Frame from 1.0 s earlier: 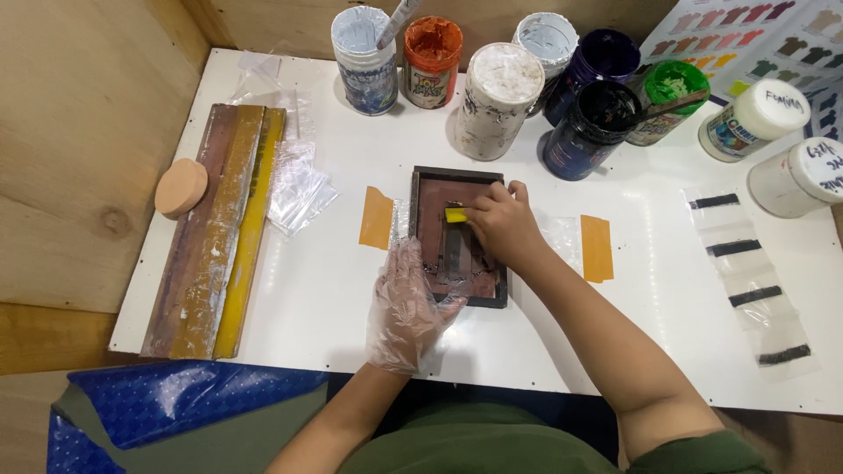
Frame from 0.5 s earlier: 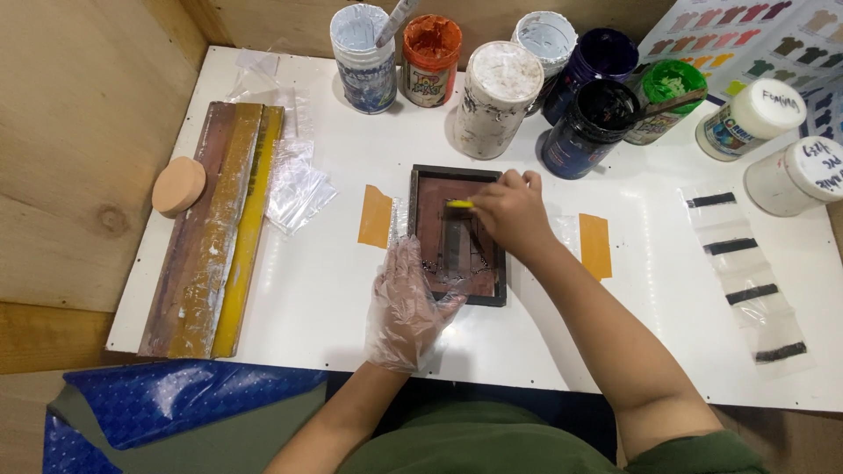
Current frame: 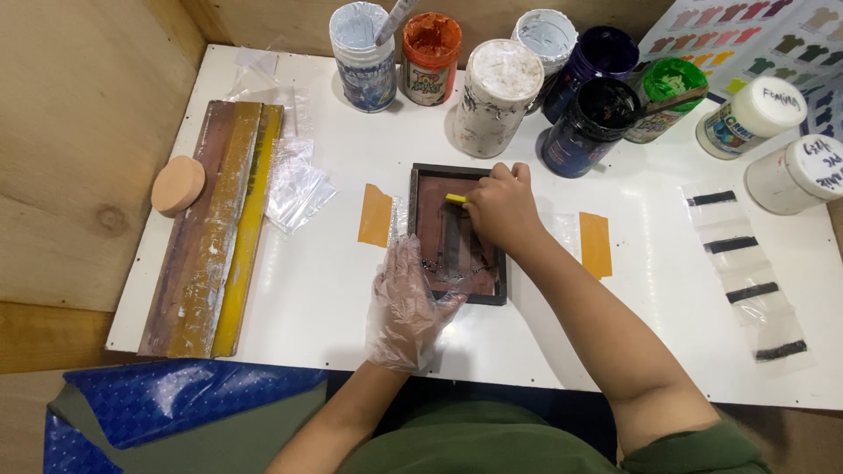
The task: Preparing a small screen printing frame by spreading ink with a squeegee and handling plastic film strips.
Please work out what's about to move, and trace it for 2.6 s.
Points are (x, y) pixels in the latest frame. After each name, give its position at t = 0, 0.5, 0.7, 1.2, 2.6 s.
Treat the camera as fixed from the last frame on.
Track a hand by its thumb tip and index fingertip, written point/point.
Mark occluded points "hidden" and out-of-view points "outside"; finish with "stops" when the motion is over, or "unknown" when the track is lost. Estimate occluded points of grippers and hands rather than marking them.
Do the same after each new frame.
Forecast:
small yellow squeegee: (457, 199) (459, 204) (464, 192) (500, 170) (580, 220)
small black screen printing frame: (457, 234) (457, 234) (457, 234) (458, 236) (408, 195)
left hand: (469, 297)/(415, 244) (470, 297)/(416, 245) (470, 299)/(415, 245) (467, 299)/(419, 244) (391, 278)/(355, 237)
right hand: (469, 204)/(474, 201) (473, 209)/(474, 206) (478, 196)/(478, 193) (511, 174)/(513, 171) (589, 227)/(582, 227)

